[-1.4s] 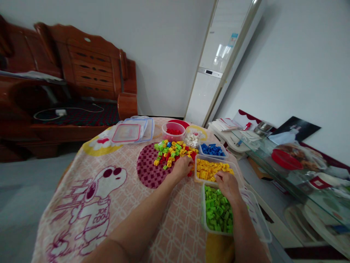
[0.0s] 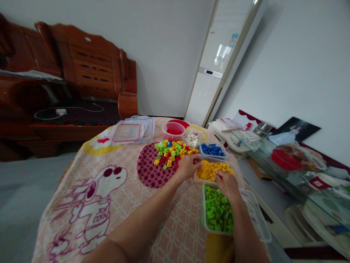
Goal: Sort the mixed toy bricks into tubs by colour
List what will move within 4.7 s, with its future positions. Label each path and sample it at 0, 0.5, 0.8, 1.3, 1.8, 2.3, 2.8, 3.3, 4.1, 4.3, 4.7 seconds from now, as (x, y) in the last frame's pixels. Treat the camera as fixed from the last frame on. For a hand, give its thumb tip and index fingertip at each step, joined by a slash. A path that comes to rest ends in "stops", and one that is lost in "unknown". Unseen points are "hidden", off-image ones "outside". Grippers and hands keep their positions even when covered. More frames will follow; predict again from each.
small yellow brick: (156, 163) (156, 163) (156, 163) (156, 163) (156, 163) (156, 163) (161, 161) (169, 150) hidden hidden hidden
left hand: (200, 164)/(202, 161) (196, 167)/(198, 162) (195, 167)/(198, 162) (195, 167)/(198, 162) (195, 167)/(198, 163) (162, 150)/(161, 150) (165, 160)/(165, 155) (170, 155)/(172, 152) (170, 160)/(168, 162) (173, 156)/(171, 157) (196, 164)/(196, 163)
right hand: (216, 175)/(216, 181) (204, 177)/(199, 171) (208, 176)/(204, 176) (210, 174)/(206, 170) (210, 174)/(209, 179) stops

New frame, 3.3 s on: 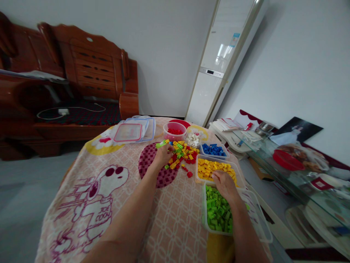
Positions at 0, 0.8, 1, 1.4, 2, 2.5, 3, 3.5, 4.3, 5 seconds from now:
long yellow brick: (174, 164) (174, 164) (174, 164) (174, 164) (174, 164) (174, 164) (174, 164) (174, 164) (179, 164) (204, 168)
left hand: (171, 155)/(174, 152) (171, 160)/(169, 161) (174, 155)/(172, 157) (197, 164)/(198, 163) (175, 158)/(176, 158) (172, 166)/(174, 164) (171, 171)/(174, 165) (172, 165)/(174, 165) (177, 168)/(178, 167) (203, 172)/(205, 169)

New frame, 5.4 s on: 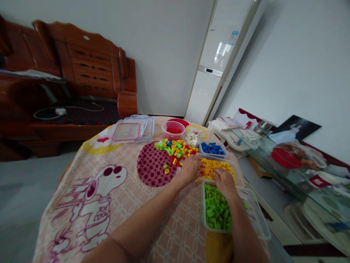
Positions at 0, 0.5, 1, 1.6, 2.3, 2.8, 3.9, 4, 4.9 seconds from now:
left hand: (201, 169)/(202, 169) (200, 170)/(201, 171) (201, 172)/(203, 172) (202, 174)/(205, 173) (204, 172)/(207, 171) (183, 150)/(181, 150) (188, 154)/(188, 152) (194, 158)/(194, 156) (181, 165)/(184, 165)

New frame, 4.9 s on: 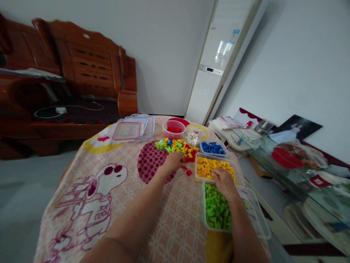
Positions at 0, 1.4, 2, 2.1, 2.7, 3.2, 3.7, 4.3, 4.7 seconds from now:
round yellow brick: (167, 170) (167, 170) (167, 170) (167, 170) (167, 170) (167, 170) (167, 170) (173, 168) (187, 156)
small yellow brick: hidden hidden (176, 157) (176, 157) (181, 157) (196, 160) hidden hidden hidden
left hand: (181, 164)/(184, 165) (186, 160)/(189, 158) (173, 162)/(176, 159) (173, 162)/(176, 160) (181, 158)/(183, 156) (194, 165)/(197, 162) (168, 169)/(172, 166) (174, 169)/(175, 166) (187, 159)/(187, 157)

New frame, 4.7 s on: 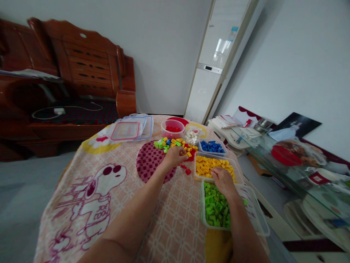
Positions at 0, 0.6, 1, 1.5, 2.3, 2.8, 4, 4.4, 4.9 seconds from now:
left hand: (187, 158)/(186, 156) (191, 157)/(194, 151) (194, 151)/(194, 148) (195, 150)/(197, 150) (193, 154)/(193, 154) (192, 152)/(198, 153) (180, 162)/(184, 162) (183, 165)/(186, 165) (195, 164)/(200, 161)

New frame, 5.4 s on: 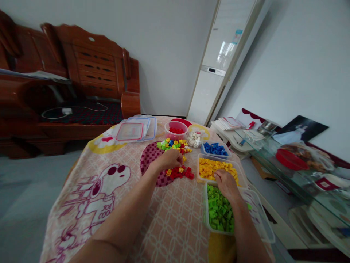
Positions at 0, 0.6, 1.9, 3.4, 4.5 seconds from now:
square yellow brick: (169, 172) (169, 172) (169, 172) (190, 164) hidden
small yellow brick: (181, 170) (181, 170) (202, 165) hidden hidden
left hand: (178, 165)/(181, 166) (180, 168)/(183, 166) (203, 167)/(202, 165) (188, 165)/(190, 163) (176, 161)/(177, 161)

